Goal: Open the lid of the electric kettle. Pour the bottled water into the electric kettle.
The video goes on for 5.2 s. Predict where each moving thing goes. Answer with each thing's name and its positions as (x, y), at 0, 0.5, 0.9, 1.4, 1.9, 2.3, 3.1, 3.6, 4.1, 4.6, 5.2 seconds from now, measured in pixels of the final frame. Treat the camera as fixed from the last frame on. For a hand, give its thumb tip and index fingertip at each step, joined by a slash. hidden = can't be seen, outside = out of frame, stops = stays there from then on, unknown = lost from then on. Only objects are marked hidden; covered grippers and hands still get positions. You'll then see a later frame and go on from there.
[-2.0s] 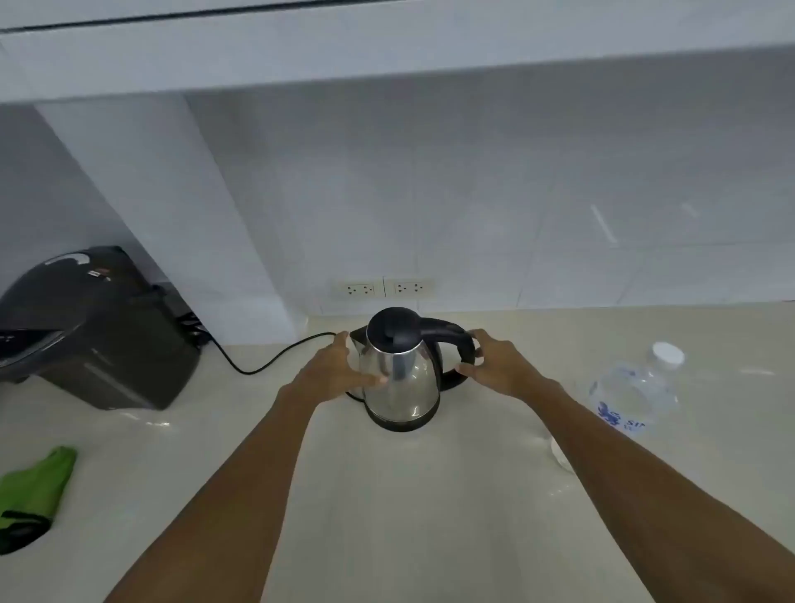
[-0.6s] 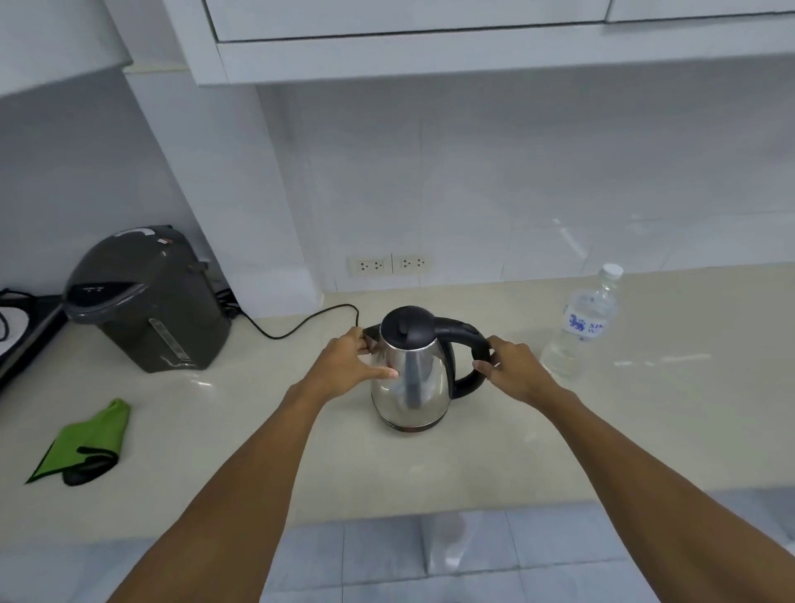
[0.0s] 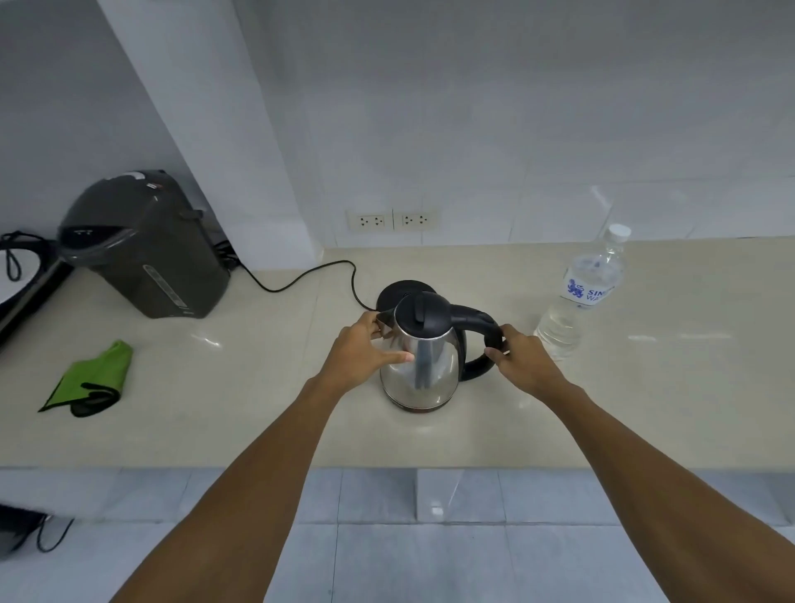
left hand: (413, 358)/(390, 321) (420, 356)/(392, 325) (420, 357)/(392, 323) (404, 359)/(372, 318) (410, 352)/(381, 311) (413, 355)/(384, 312) (412, 353)/(391, 311) (413, 354)/(390, 311) (418, 355)/(391, 312) (432, 351)/(406, 314) (574, 369)/(535, 310)
right hand: (487, 349)/(494, 340) (490, 341)/(494, 332) (489, 342)/(496, 334) (417, 302)/(439, 288) (416, 309)/(436, 299) (420, 309)/(435, 299) (448, 281)/(446, 284) (475, 279)/(466, 281) (505, 301)/(500, 305) (522, 317)/(516, 320) (633, 345)/(642, 317)

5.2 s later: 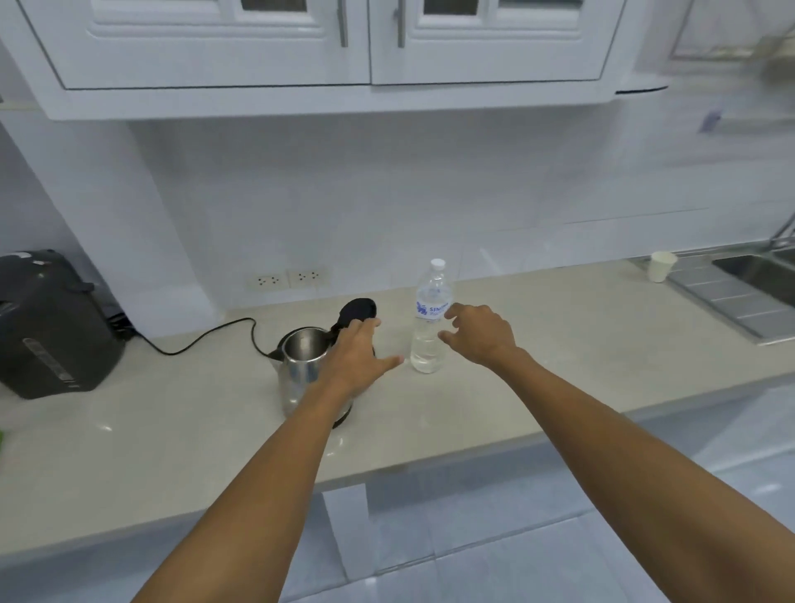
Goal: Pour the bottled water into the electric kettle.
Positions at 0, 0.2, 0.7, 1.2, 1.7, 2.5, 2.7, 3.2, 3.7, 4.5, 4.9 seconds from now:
clear plastic water bottle with blue label: (430, 321) (430, 321) (427, 313) (438, 321) (405, 374) (250, 394) (234, 394) (214, 391) (193, 385) (190, 384) (186, 388)
small white bottle cap: (437, 265) (437, 265) (445, 264) (453, 263) (423, 265) (361, 268) (380, 272) (382, 288) (383, 292) (385, 297) (386, 300)
left hand: (403, 356)/(377, 321) (433, 339)/(407, 306) (450, 308)/(412, 282) (469, 311)/(439, 283) (443, 353)/(412, 311) (292, 371)/(270, 332) (276, 374)/(254, 332) (260, 381)/(247, 336) (250, 379)/(243, 332) (244, 383)/(243, 334) (240, 387)/(239, 340)
right hand: (439, 332)/(446, 315) (450, 304)/(458, 287) (427, 257)/(439, 251) (445, 259)/(458, 257) (403, 272)/(435, 284) (357, 279)/(347, 277) (375, 279)/(364, 276) (379, 287)/(369, 275) (380, 294)/(372, 280) (385, 299)/(375, 284) (385, 300)/(376, 286)

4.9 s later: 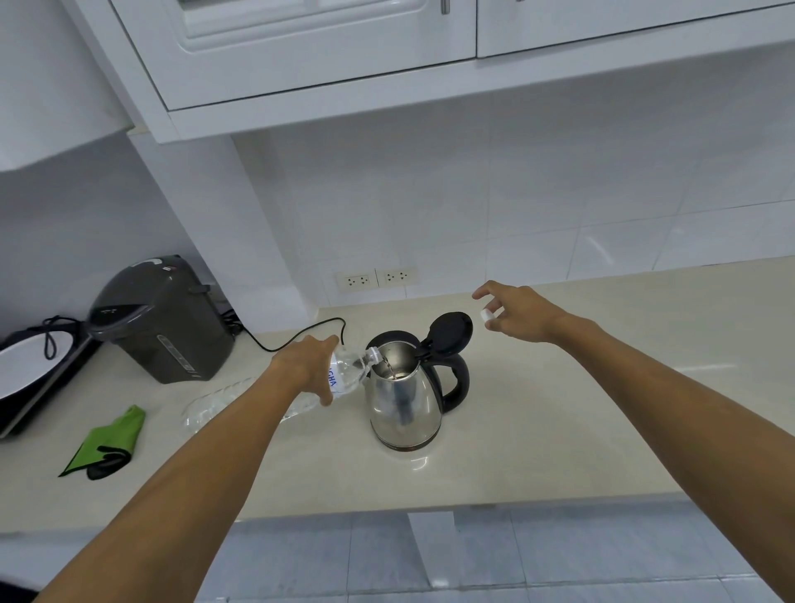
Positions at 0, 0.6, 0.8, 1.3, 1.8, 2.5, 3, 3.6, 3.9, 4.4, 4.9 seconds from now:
clear plastic water bottle with blue label: (281, 395) (277, 390) (274, 388) (275, 387) (279, 391) (327, 413) (340, 427) (356, 436) (372, 437) (420, 433) (523, 395)
small white bottle cap: (487, 316) (494, 318) (494, 320) (493, 318) (470, 307) (385, 328) (387, 343) (405, 356) (420, 345) (454, 345) (548, 305)
left hand: (328, 405)/(329, 353) (330, 401)/(329, 349) (326, 401)/(326, 348) (327, 401)/(329, 349) (330, 402)/(328, 350) (367, 406)/(344, 354) (376, 424)/(353, 369) (393, 438)/(374, 378) (411, 434)/(388, 375) (463, 431)/(430, 371) (570, 385)/(518, 333)
right hand: (486, 318)/(475, 300) (493, 323)/(480, 303) (494, 325)/(480, 306) (492, 323)/(477, 304) (470, 314)/(463, 302) (387, 334)/(384, 323) (407, 349)/(379, 342) (422, 362)/(399, 352) (405, 339)/(436, 344) (441, 343)/(464, 351) (526, 311)/(550, 307)

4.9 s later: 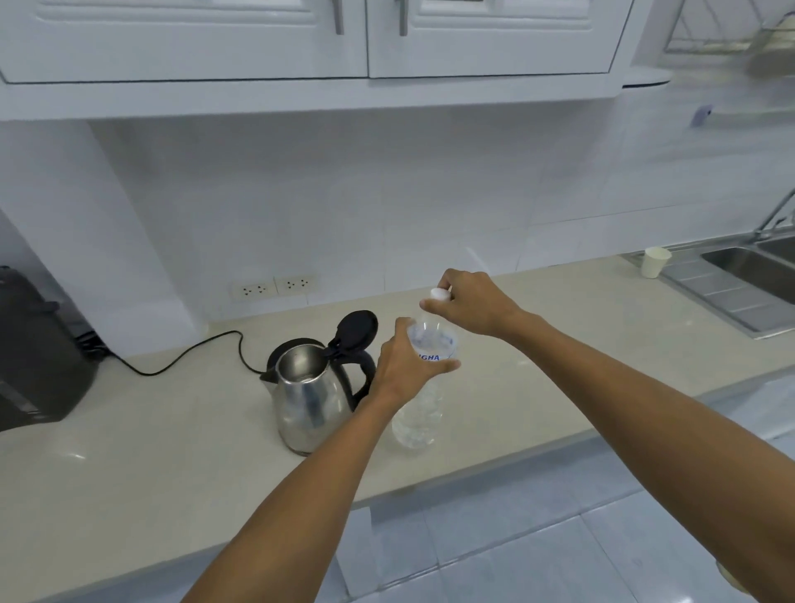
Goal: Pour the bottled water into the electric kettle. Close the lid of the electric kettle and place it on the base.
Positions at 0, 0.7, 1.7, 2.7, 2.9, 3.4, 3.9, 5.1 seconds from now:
clear plastic water bottle with blue label: (425, 379) (444, 340) (444, 332) stops
small white bottle cap: (440, 295) (454, 279) stops
left hand: (462, 362)/(417, 323) (470, 323)/(433, 305) (344, 409)/(318, 368) (303, 395)/(286, 359) (302, 396)/(282, 367) (298, 398)/(277, 368) (296, 398)/(278, 369) (288, 393)/(276, 370)
right hand: (422, 301)/(441, 297) (443, 285)/(453, 280) (384, 364)/(399, 342) (294, 348)/(303, 324) (285, 372)/(288, 343) (285, 377)/(290, 338) (286, 381)/(291, 337) (353, 360)/(362, 353)

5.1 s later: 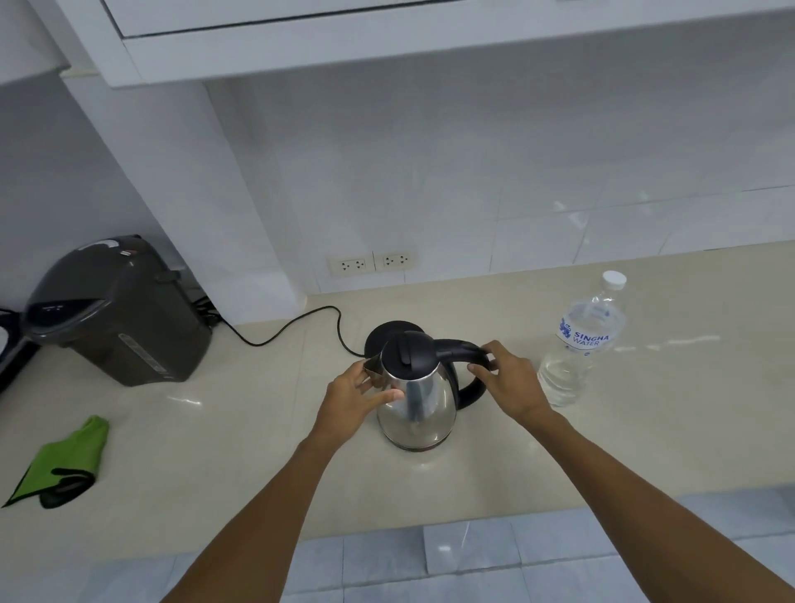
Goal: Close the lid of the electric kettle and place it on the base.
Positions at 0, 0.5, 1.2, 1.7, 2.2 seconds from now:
stainless steel electric kettle with black lid and handle: (415, 397) (393, 319) (398, 317) stops
left hand: (400, 399)/(386, 368) (378, 310)/(366, 290) (384, 309)/(372, 293) (393, 315)/(362, 286) (395, 314)/(360, 281)
right hand: (472, 365)/(480, 356) (445, 287)/(454, 283) (444, 291)/(454, 287) (451, 264)/(450, 283) (438, 266)/(450, 282)

